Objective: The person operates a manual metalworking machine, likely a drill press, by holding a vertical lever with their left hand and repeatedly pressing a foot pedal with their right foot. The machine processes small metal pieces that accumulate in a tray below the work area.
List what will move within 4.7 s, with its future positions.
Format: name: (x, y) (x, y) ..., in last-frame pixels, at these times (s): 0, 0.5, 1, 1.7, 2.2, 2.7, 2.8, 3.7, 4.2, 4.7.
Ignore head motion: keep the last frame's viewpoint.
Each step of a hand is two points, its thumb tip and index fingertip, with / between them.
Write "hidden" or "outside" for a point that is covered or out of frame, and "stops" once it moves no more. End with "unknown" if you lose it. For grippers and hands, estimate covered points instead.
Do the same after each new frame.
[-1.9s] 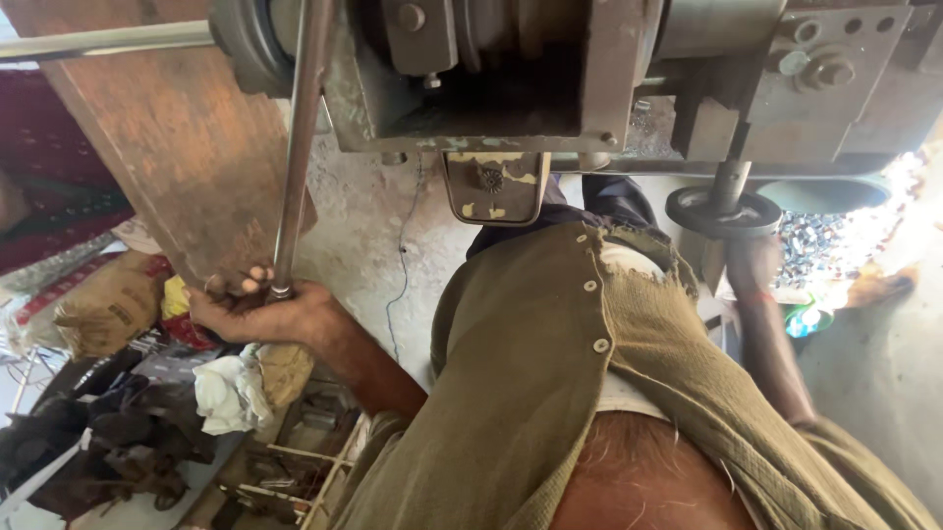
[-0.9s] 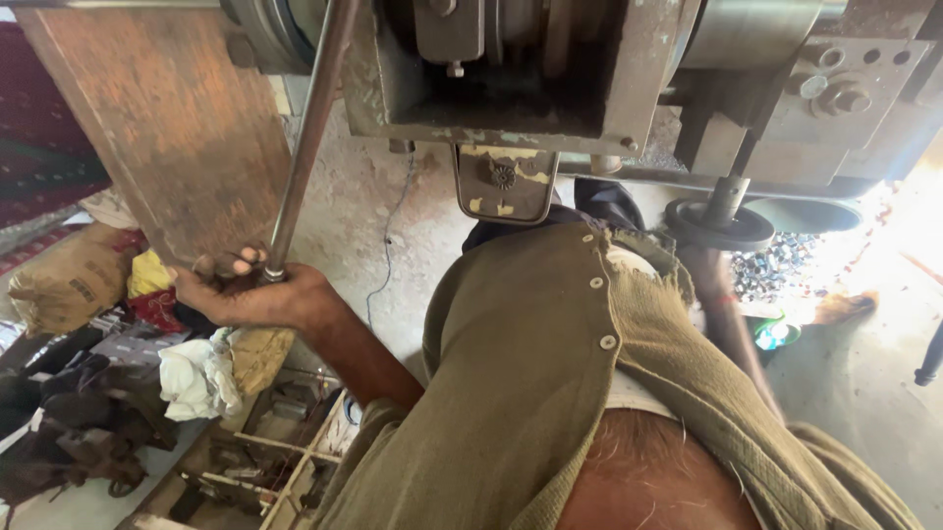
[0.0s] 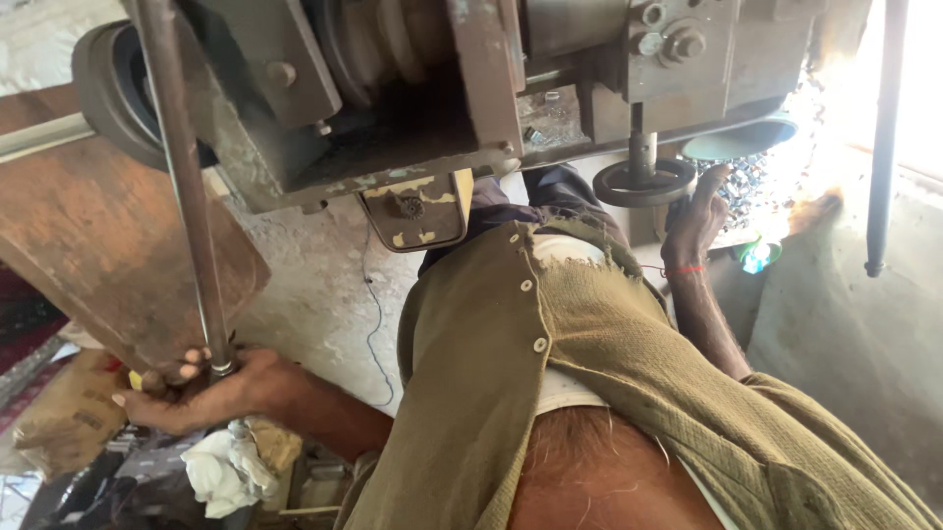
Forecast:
long steel lever: (186, 184) (179, 163) (189, 155) (184, 158) (189, 153) (187, 149) (181, 150) (176, 153) (182, 155) (196, 165)
left hand: (120, 403)/(156, 382) (119, 388)/(146, 364) (123, 392)/(161, 367) (121, 394)/(152, 370) (123, 388)/(157, 367) (124, 386)/(155, 366) (121, 384)/(152, 364) (114, 393)/(150, 367) (120, 394)/(153, 370) (118, 375)/(153, 353)
right hand: (729, 171)/(679, 205) (649, 198)/(642, 202) (628, 196)/(628, 195) (653, 202)/(634, 221) (735, 187)/(679, 221) (621, 203)/(616, 222) (599, 197)/(601, 204) (631, 224)/(621, 224) (690, 194)/(653, 195) (726, 192)/(666, 209)

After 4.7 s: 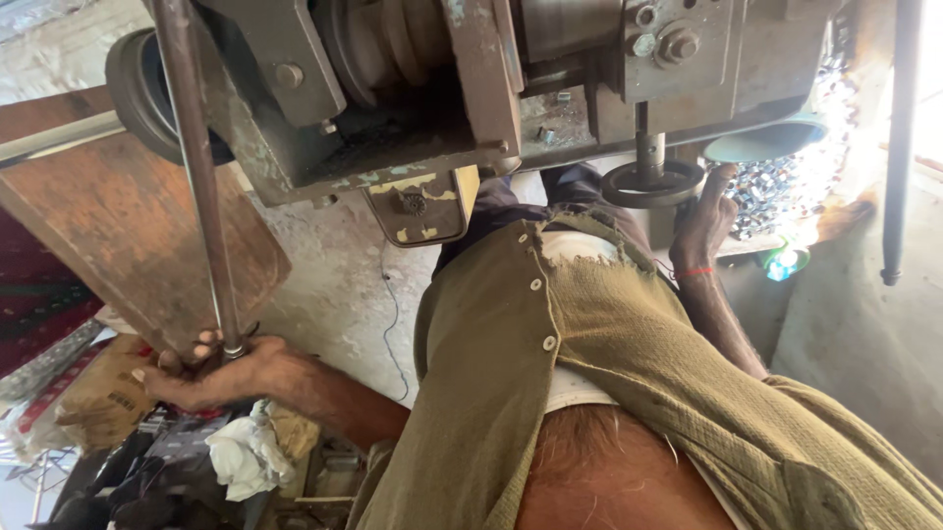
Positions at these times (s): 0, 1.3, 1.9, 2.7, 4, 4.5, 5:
right hand: (737, 171)/(676, 192) (616, 208)/(612, 210) (703, 173)/(666, 176) (644, 199)/(627, 205) (621, 200)/(623, 199) (740, 162)/(678, 181) (647, 196)/(635, 211)

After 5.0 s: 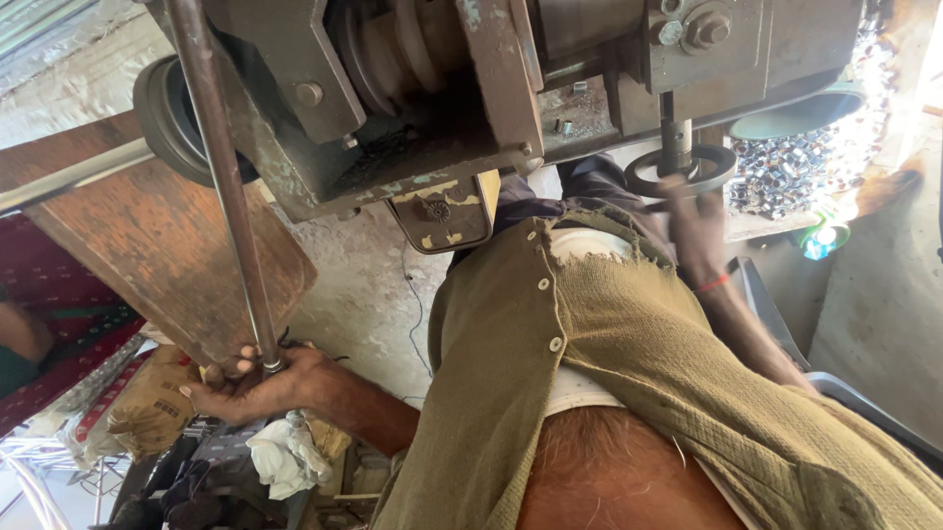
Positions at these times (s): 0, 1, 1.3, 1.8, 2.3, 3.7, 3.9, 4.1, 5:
right hand: (672, 188)/(660, 203) (654, 198)/(660, 182) (641, 190)/(644, 183) (775, 149)/(711, 179) (688, 180)/(669, 202) (662, 187)/(659, 196) (748, 162)/(699, 167) (773, 152)/(708, 180) (687, 176)/(684, 170)

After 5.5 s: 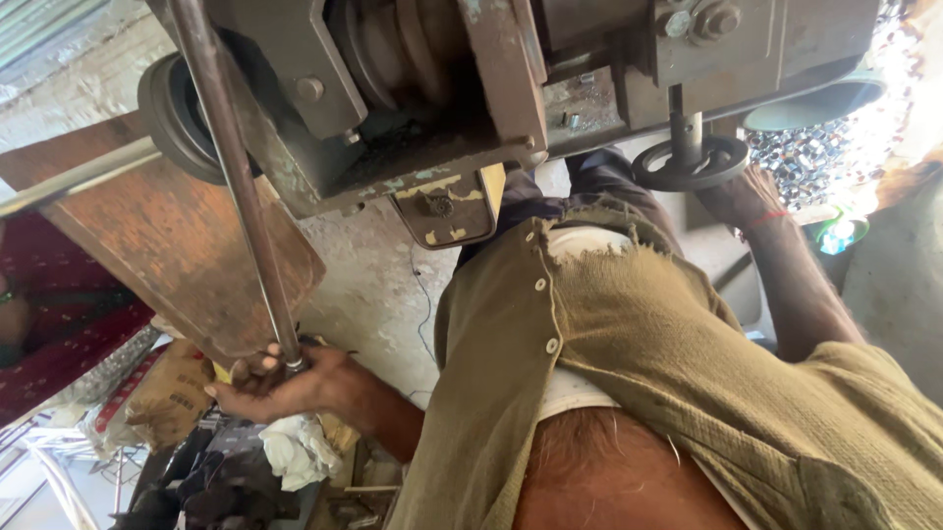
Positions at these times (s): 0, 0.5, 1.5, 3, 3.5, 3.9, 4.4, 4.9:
long steel lever: (239, 177) (237, 180) (243, 179) (238, 179) (237, 179) (237, 186) (257, 193) (243, 188)
right hand: (671, 175)/(679, 168) (660, 182)/(660, 185) (688, 189)/(671, 204) (694, 190)/(673, 200) (795, 152)/(735, 198) (699, 181)/(686, 192) (666, 210)/(657, 216) (661, 211)/(649, 210)

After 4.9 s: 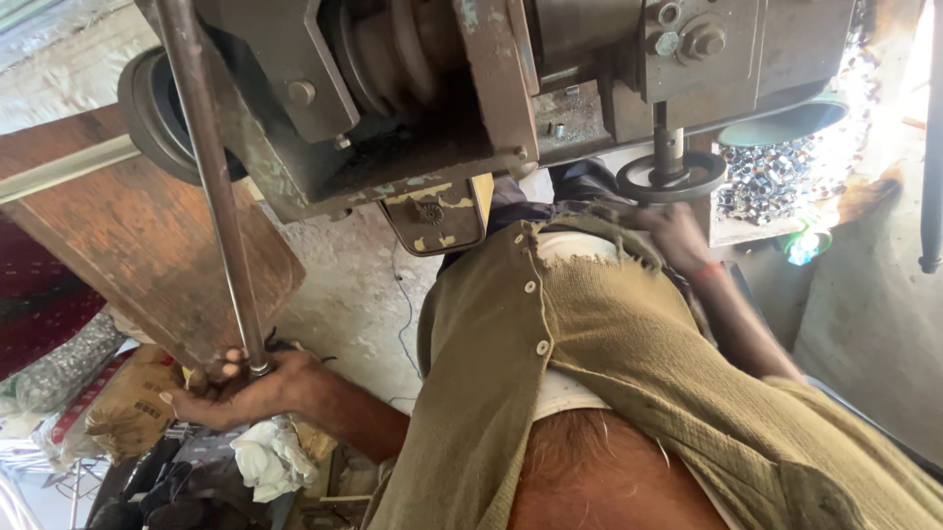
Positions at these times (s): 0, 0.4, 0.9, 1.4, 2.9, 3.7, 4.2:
right hand: (637, 213)/(626, 213) (637, 200)/(633, 204) (766, 160)/(702, 190) (620, 197)/(623, 197) (742, 167)/(691, 168) (669, 188)/(656, 208) (628, 210)/(627, 216)

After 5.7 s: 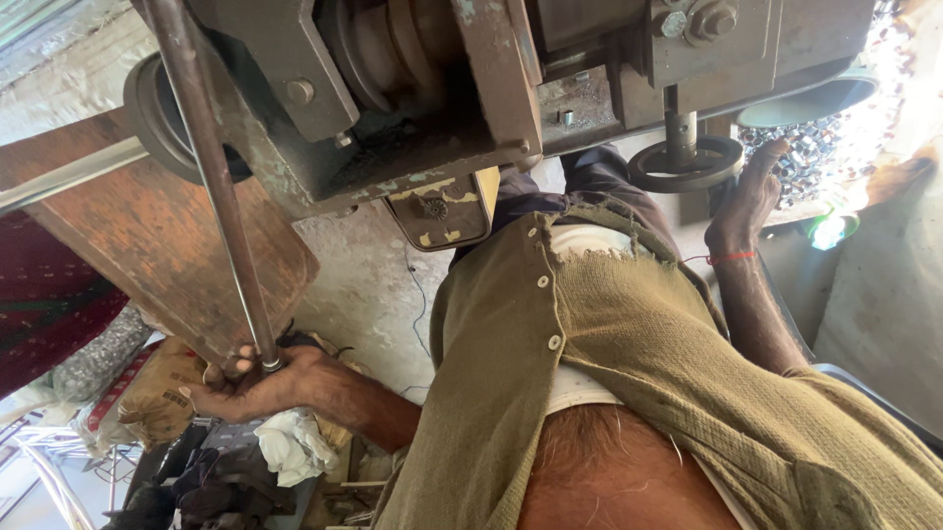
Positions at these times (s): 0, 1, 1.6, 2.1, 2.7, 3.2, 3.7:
right hand: (789, 151)/(743, 192) (685, 169)/(686, 164) (617, 184)/(629, 178) (642, 199)/(639, 200) (781, 149)/(712, 178) (638, 197)/(645, 204) (639, 202)/(628, 201)

